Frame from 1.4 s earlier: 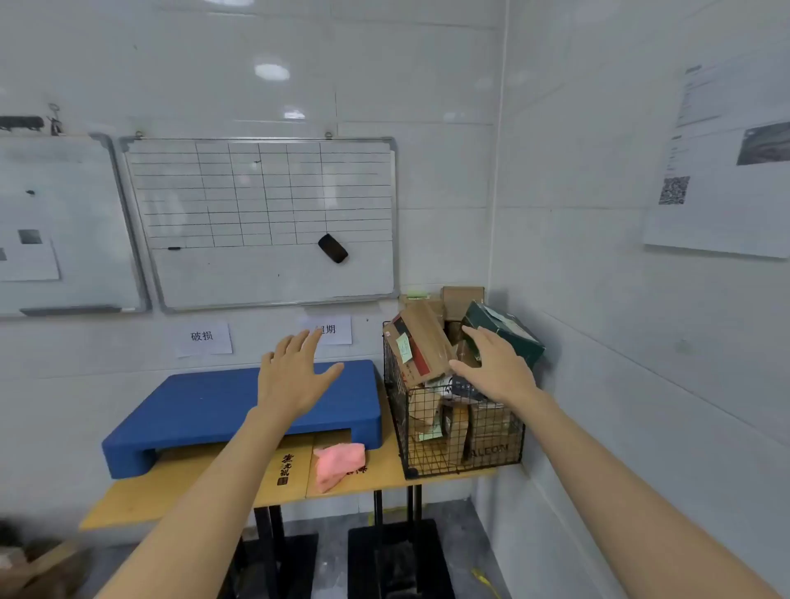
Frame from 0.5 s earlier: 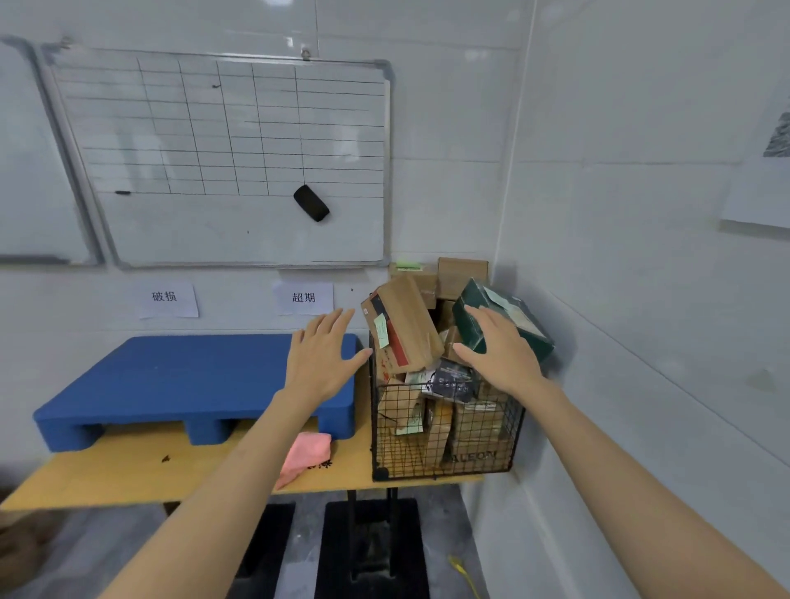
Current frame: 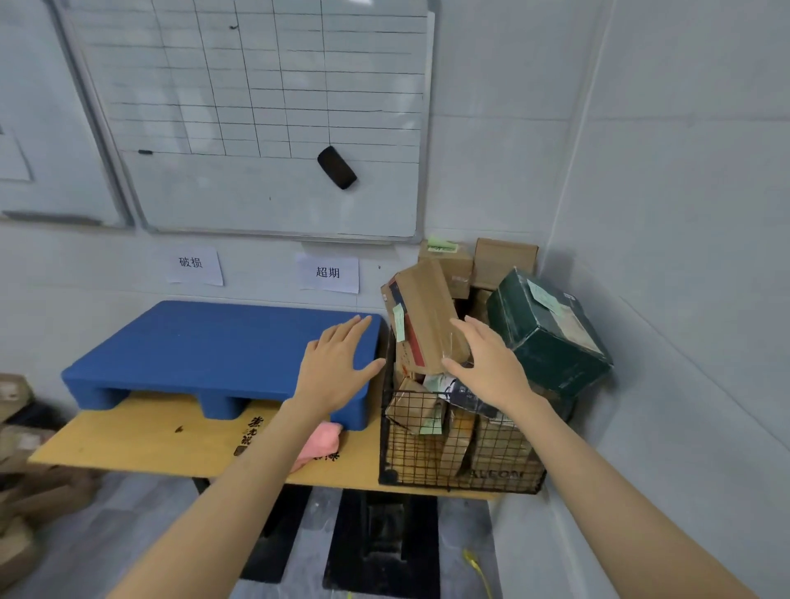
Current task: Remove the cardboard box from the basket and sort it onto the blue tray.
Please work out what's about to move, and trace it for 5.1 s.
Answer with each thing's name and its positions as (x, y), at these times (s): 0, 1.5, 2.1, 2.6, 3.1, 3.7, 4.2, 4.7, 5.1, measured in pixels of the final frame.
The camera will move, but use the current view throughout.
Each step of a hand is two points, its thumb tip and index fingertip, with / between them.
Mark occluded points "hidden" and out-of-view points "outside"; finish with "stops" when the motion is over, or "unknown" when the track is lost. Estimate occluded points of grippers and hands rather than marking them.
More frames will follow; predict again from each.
brown cardboard box with red and black stripe: (423, 317) (425, 305) (421, 259) (407, 231) (387, 217) (346, 215) (257, 189) (244, 220) (262, 283)
left hand: (381, 353)/(366, 311) (399, 318)/(393, 287) (393, 282)/(378, 250) (379, 254)/(353, 211) (354, 242)/(326, 204) (316, 246)/(289, 206) (230, 221)/(207, 189) (219, 250)/(204, 225) (236, 303)/(230, 281)
right hand: (440, 357)/(453, 316) (431, 316)/(446, 280) (447, 272)/(464, 242) (445, 246)/(473, 213) (430, 232)/(440, 203) (389, 233)/(404, 203) (302, 206)/(317, 178) (281, 244)/(298, 224) (296, 302)/(309, 281)

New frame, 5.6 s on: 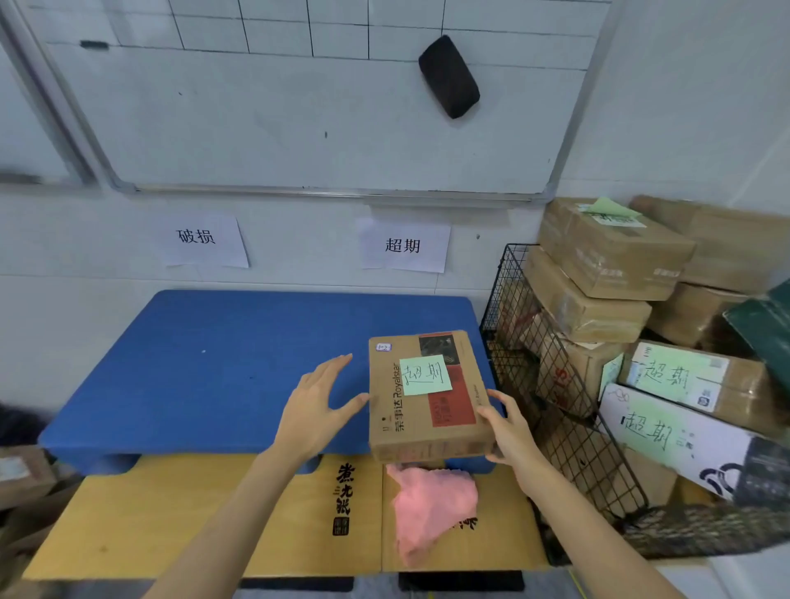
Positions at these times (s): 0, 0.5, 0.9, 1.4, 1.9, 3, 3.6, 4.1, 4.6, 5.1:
brown cardboard box with red and black stripe: (428, 394) (440, 403) (440, 403) (463, 398) (478, 395) stops
dark green box: (763, 333) (763, 333) (763, 333) (763, 333) (763, 333) (763, 333) (763, 333) (751, 361) (735, 354) (725, 316)
left hand: (365, 390)/(348, 351) (371, 396)/(357, 358) (378, 394)/(364, 356) (379, 389)/(359, 351) (385, 395)/(365, 350) (495, 341)/(476, 287) outside/(758, 295) outside outside outside
right hand: (478, 407)/(484, 391) (479, 420)/(492, 394) (447, 438)/(462, 402) (461, 427)/(479, 396) (458, 436)/(470, 399) (562, 339)/(585, 289) outside outside outside outside

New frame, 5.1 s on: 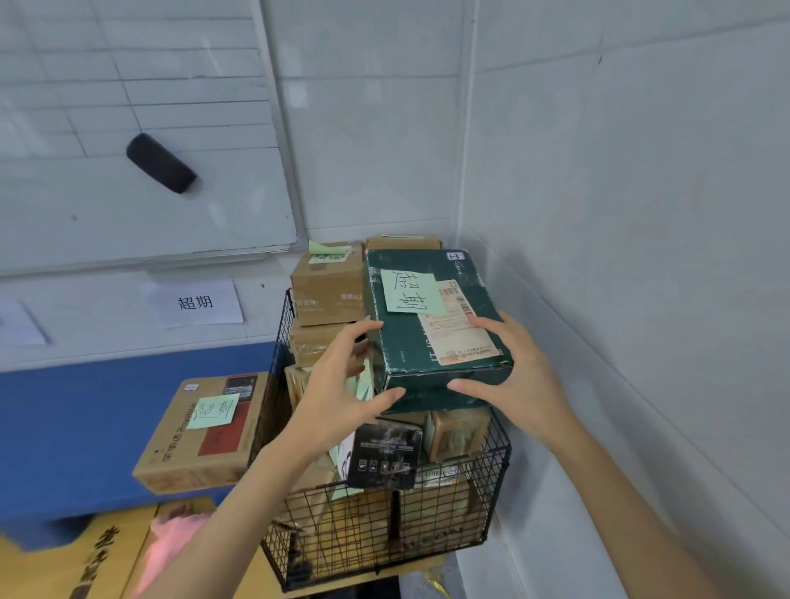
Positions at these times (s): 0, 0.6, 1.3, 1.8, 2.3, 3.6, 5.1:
dark green box: (434, 325) (370, 278) (328, 267) (289, 259) (232, 277) (130, 293) (75, 331)
left hand: (402, 388)/(382, 322) (305, 337)/(295, 267) (262, 297)/(233, 223) (229, 301)/(193, 250) (175, 330)/(149, 277) (38, 393)/outside (14, 366)/outside
right hand: (450, 384)/(468, 316) (392, 351)/(407, 281) (372, 330)/(382, 257) (364, 301)/(380, 232) (302, 303)/(317, 239) (199, 347)/(245, 257) (102, 334)/(136, 301)

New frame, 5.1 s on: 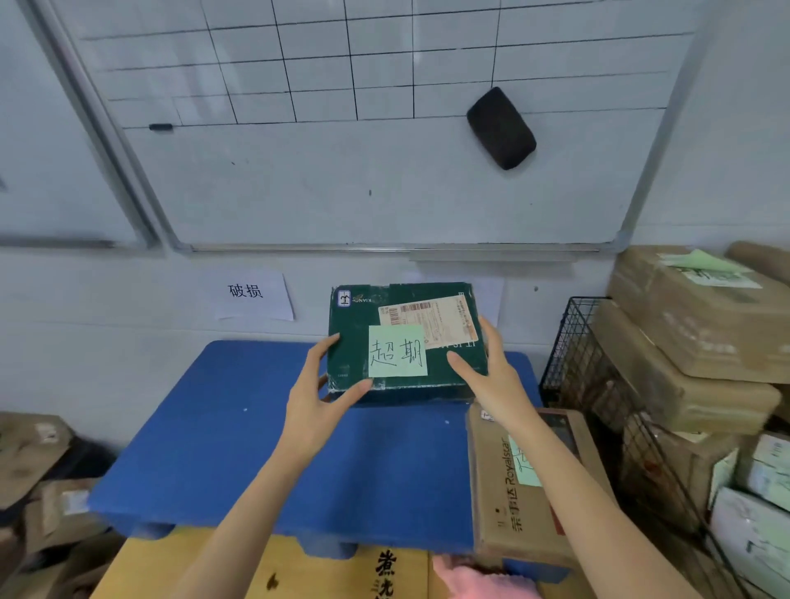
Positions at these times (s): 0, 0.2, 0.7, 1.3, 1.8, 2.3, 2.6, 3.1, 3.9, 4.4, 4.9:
dark green box: (405, 340) (396, 350) (389, 376) (421, 361) (480, 358) (501, 357) (499, 358) (504, 364) stops
left hand: (367, 383)/(341, 335) (362, 390)/(340, 351) (357, 399)/(341, 371) (393, 377)/(377, 350) (457, 370)/(437, 346) (486, 373)/(461, 347) (472, 373)/(455, 340) (460, 345)/(444, 312) outside/(733, 376) outside outside/(743, 289)
right hand: (447, 353)/(473, 311) (433, 360)/(454, 321) (440, 363)/(451, 334) (500, 374)/(513, 348) (526, 372)/(540, 346) (535, 377)/(550, 351) (529, 380)/(544, 350) (532, 352)/(547, 313) outside outside outside

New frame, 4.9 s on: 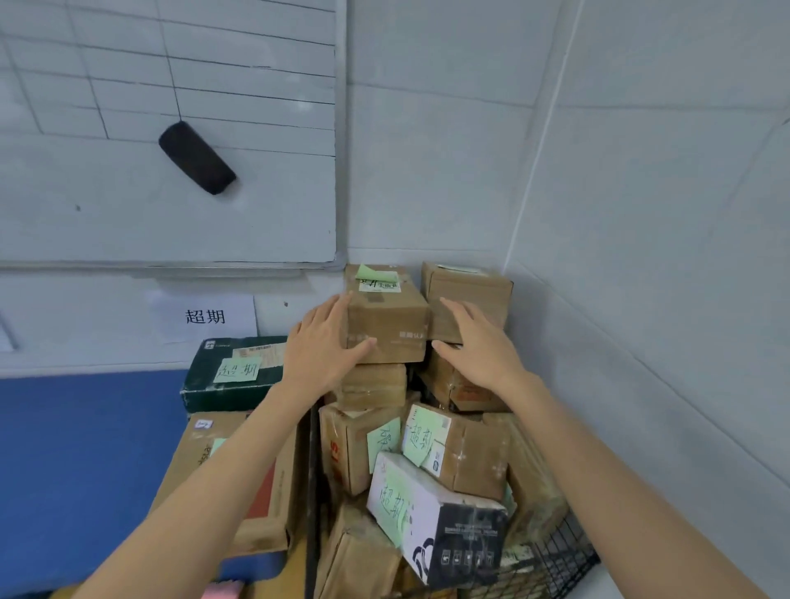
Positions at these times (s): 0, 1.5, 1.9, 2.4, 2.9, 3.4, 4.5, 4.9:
long brown cardboard box with barcode and green note: (385, 312) (387, 277) (405, 230) (417, 201) (415, 208) (423, 216) (218, 289) outside
left hand: (375, 334)/(350, 289) (375, 296)/(362, 285) (395, 287)/(367, 230) (411, 265)/(385, 208) (414, 225)/(376, 219) (402, 245)/(382, 231) (155, 381)/(123, 344) outside
right hand: (434, 338)/(443, 293) (424, 295)/(426, 276) (445, 283)/(453, 238) (452, 281)/(458, 206) (442, 299)/(442, 244) (457, 298)/(464, 237) (268, 412)/(267, 342) outside

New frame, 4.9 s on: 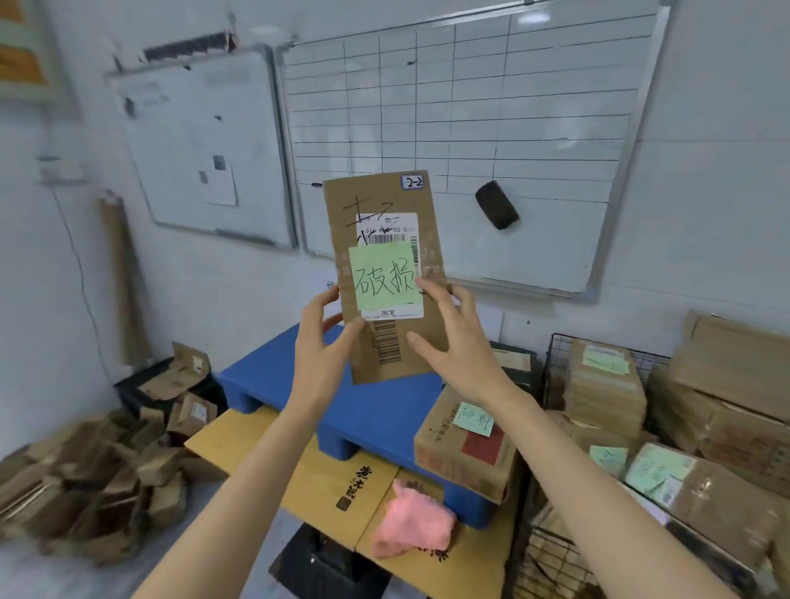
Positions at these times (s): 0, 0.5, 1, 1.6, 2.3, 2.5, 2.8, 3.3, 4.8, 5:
long brown cardboard box with barcode and green note: (386, 275) (213, 274) (195, 276) (237, 266) (274, 310) (276, 317) (281, 314) (283, 311) (310, 298) (309, 297)
left hand: (359, 313)/(343, 286) (205, 319)/(179, 278) (192, 306)/(169, 280) (235, 293)/(218, 272) (256, 313)/(255, 300) (256, 317)/(258, 304) (258, 320)/(262, 306) (270, 319)/(274, 306) (279, 312)/(288, 303) (288, 308)/(298, 297)
right hand: (408, 330)/(417, 275) (247, 316)/(278, 273) (226, 306)/(247, 276) (254, 286)/(271, 271) (300, 327)/(312, 321) (303, 336)/(315, 329) (318, 332)/(334, 322) (295, 347)/(313, 329) (328, 323)/(345, 308) (336, 317)/(354, 305)

